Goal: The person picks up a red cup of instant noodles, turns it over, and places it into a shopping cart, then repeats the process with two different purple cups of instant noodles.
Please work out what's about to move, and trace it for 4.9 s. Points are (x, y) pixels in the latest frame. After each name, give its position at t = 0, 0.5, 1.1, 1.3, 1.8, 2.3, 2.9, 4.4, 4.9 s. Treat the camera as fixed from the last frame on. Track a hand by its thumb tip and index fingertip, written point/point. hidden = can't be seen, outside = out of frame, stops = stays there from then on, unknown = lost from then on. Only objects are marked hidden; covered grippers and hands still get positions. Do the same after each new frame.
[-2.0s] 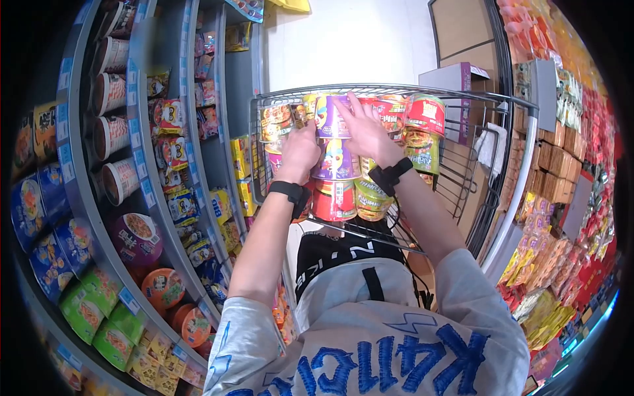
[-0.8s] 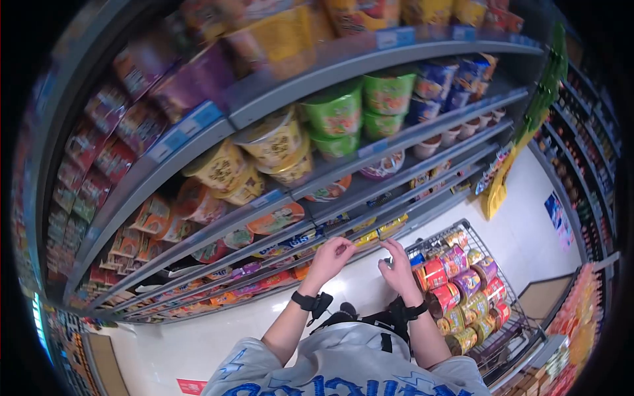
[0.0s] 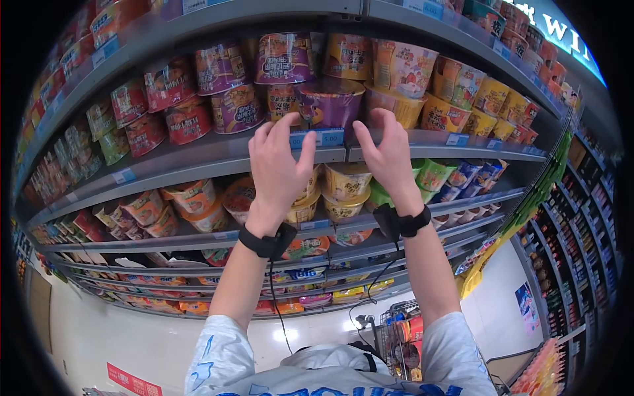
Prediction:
purple instant noodle cup: (330, 103) (331, 101) (332, 84) (332, 86) (346, 95) (381, 210) (361, 243) (353, 251) (356, 249)
left hand: (312, 136)/(297, 118) (325, 110)/(303, 107) (329, 92)/(313, 92) (326, 93)/(309, 88) (343, 131)/(311, 90) (361, 237)/(336, 201) (334, 260)/(337, 248) (350, 274)/(337, 249) (340, 269)/(326, 245)
right hand: (359, 126)/(374, 112) (357, 120)/(369, 99) (349, 102)/(360, 77) (350, 89)/(358, 69) (359, 138)/(385, 104) (420, 223)/(415, 193) (402, 253)/(387, 229) (394, 253)/(390, 235) (392, 262)/(387, 235)

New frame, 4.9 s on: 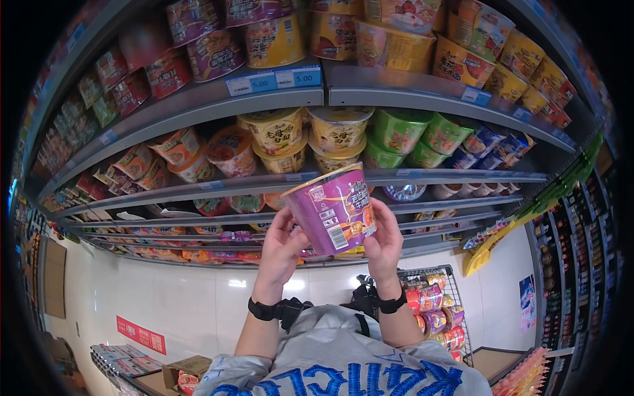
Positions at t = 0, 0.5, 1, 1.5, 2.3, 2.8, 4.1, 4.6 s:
purple instant noodle cup: (332, 211) (332, 208) (333, 217) (330, 212) (338, 212) (315, 220) (359, 242) (428, 266)
left hand: (305, 234)/(298, 203) (298, 228)/(296, 200) (303, 240)/(303, 208) (295, 228)/(299, 203) (316, 248)/(301, 204) (279, 220)/(270, 193) (322, 229)/(334, 228) (414, 242)/(415, 238)
right hand: (366, 236)/(370, 200) (372, 225)/(370, 200) (389, 226)/(367, 202) (365, 222)/(368, 197) (359, 249)/(382, 204) (348, 253)/(355, 209) (380, 255)/(388, 249) (437, 295)/(453, 275)

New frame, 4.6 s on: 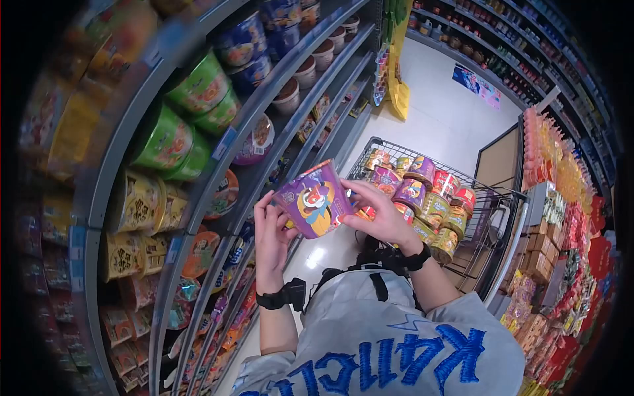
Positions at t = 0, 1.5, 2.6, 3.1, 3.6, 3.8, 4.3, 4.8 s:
purple instant noodle cup: (314, 200) (400, 154) (397, 161) stops
left hand: (270, 206)/(276, 193) (413, 154)/(387, 137) (396, 170)/(379, 157) (373, 228)/(364, 219) (345, 254)/(339, 244) (338, 259)/(332, 250) (341, 262)/(336, 253) (353, 264)/(350, 256)
right hand: (346, 221)/(344, 182) (405, 164)/(414, 163) (406, 177)/(408, 175) (396, 236)/(396, 235) (416, 288)/(422, 285) (405, 321)/(410, 323) (408, 336)/(413, 342) (404, 341)/(405, 349)

